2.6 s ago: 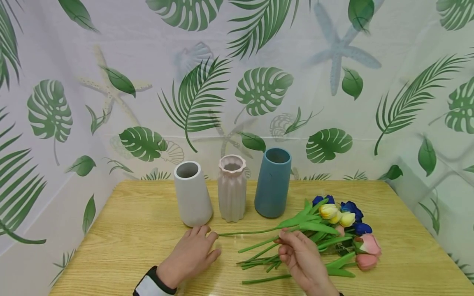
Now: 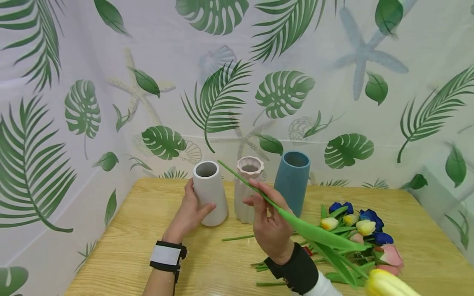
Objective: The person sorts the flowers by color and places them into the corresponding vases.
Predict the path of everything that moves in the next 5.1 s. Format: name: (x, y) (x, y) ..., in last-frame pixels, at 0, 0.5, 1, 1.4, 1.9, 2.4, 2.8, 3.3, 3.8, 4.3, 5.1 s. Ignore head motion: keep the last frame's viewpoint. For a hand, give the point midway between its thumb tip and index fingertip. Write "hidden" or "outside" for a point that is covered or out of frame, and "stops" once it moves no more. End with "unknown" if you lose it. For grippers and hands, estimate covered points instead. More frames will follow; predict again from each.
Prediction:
yellow tulip: (300, 226) (241, 169) (193, 160) stops
yellow tulip: (248, 237) (248, 237) (248, 237) (248, 237) (248, 237) (289, 228) (289, 229) (290, 235) (285, 225) (285, 219) (276, 216)
right hand: (261, 186) (223, 166) (231, 198) (236, 224) (263, 233) (269, 231) (269, 231) (270, 235) (266, 220) (272, 207) (271, 206)

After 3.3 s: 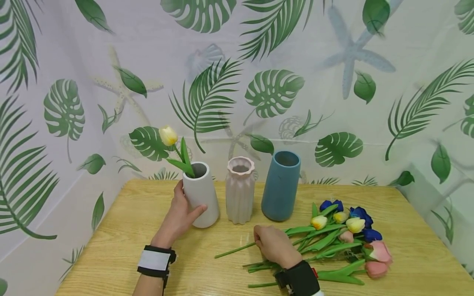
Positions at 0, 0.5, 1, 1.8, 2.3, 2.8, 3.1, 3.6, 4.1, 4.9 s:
yellow tulip: (280, 235) (275, 226) (276, 219) (267, 216) (267, 210) (273, 205) (279, 211) (278, 237) (258, 230) (196, 169)
right hand: (262, 235) (258, 220) (264, 206) (262, 206) (259, 205) (256, 204) (256, 209) (251, 207) (234, 193) (220, 221)

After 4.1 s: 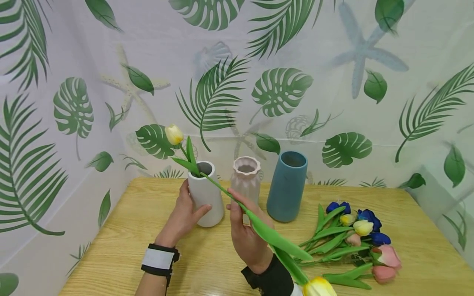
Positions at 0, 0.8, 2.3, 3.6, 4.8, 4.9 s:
yellow tulip: (263, 230) (201, 167) stops
yellow tulip: (315, 238) (315, 238) (315, 238) (314, 237) (303, 221) (304, 221)
blue tulip: (321, 225) (321, 225) (321, 225) (321, 225) (315, 215) (315, 215)
right hand: (239, 192) (225, 220) (267, 233) (281, 245) (285, 201) (288, 204)

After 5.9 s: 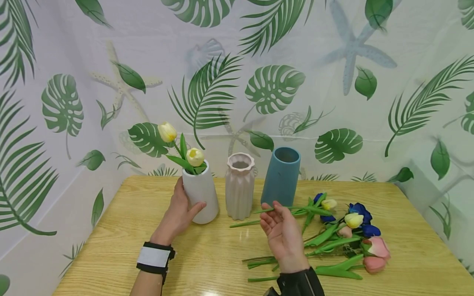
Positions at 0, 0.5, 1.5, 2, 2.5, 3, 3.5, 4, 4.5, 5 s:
blue tulip: (298, 209) (298, 210) (284, 205) (315, 219) (315, 229) (328, 186) (309, 139) (289, 155) stops
right hand: (280, 198) (284, 199) (271, 196) (289, 191) (301, 188) (304, 163) (297, 152) (298, 160) (297, 177) (297, 192)

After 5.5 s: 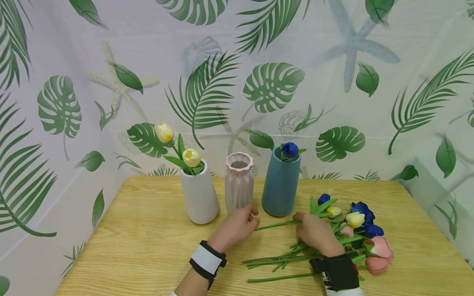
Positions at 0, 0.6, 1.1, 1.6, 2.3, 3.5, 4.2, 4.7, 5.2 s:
yellow tulip: (296, 221) (295, 230) (292, 234) (289, 212) (287, 210) (296, 203) (291, 216) (246, 173) (196, 139)
left hand: (265, 210) (258, 211) (258, 213) (254, 209) (240, 205) (208, 206) (206, 182) stops
right hand: (297, 217) (296, 223) (288, 227) (287, 205) (285, 200) (281, 198) (263, 195) (229, 164) (215, 155)

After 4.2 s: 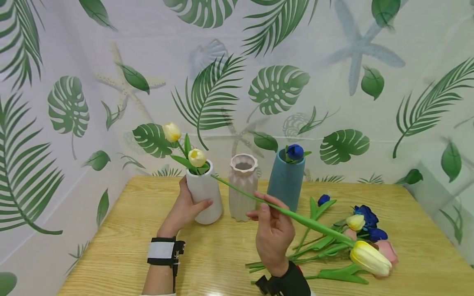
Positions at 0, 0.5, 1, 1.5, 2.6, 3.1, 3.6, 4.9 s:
yellow tulip: (296, 217) (251, 174) (201, 140) (189, 146) stops
pink rose: (386, 251) (386, 251) (386, 251) (386, 251) (386, 251) (386, 251) (379, 253) (368, 248)
right hand: (268, 196) (233, 165) (219, 156) (224, 176) (261, 224) (280, 246) (283, 248) (279, 213)

